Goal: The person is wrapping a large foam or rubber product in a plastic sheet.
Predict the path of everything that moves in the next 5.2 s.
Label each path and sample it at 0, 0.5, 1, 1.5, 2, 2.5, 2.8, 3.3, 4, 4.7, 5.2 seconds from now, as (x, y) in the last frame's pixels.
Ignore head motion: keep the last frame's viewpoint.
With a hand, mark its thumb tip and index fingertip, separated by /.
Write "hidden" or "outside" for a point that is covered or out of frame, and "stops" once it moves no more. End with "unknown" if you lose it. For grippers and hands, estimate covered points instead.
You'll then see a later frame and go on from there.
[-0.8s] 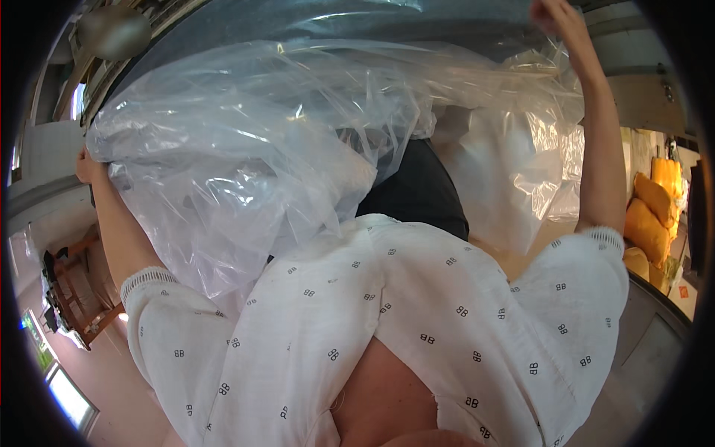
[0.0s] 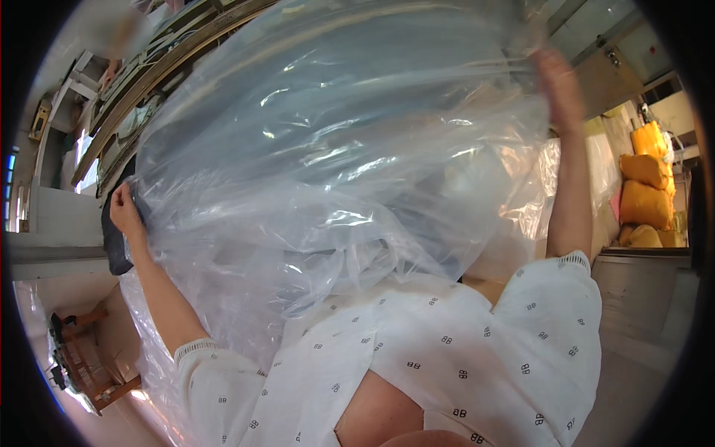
large clear plastic sheet: (330, 184) (333, 178) (309, 198) (314, 210) (288, 186) (290, 165) (298, 159) (299, 156) (292, 208) (357, 157) (368, 144)
left hand: (127, 182)/(128, 184) (128, 210)/(127, 212) (87, 302)/(85, 296) (129, 343)/(126, 338) (109, 197)/(109, 197) (115, 166)/(113, 176) (102, 187)/(106, 187) (109, 182)/(112, 191) (112, 345)/(109, 348) (364, 49)/(369, 42) (335, 41)/(336, 39)
right hand: (555, 73)/(549, 83) (463, 71)/(460, 59) (384, 68)/(385, 49) (371, 36)/(374, 34) (396, 5)/(397, 5) (399, 2)/outside outside outside (347, 74)/(337, 64) (385, 94)/(371, 61) (420, 60)/(398, 48)

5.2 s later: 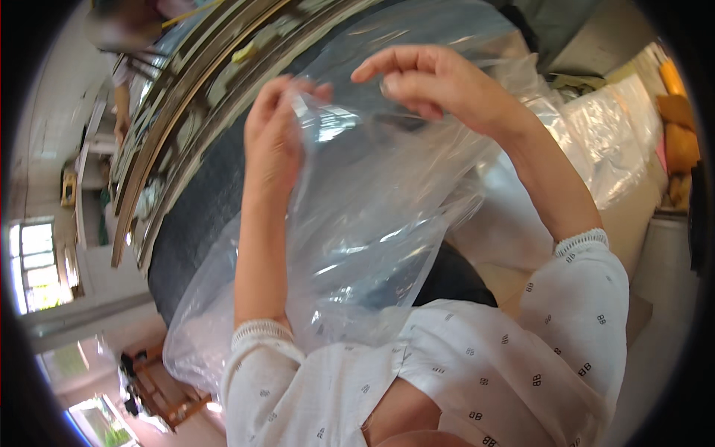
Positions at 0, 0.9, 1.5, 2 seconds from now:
large clear plastic sheet: (363, 207) (334, 205) (283, 264) (289, 232)
left hand: (289, 94)/(294, 86) (143, 295)/(142, 295) stops
right hand: (398, 90)/(369, 76) (459, 1)/outside (342, 313)/(323, 301) (329, 250)/(330, 242)

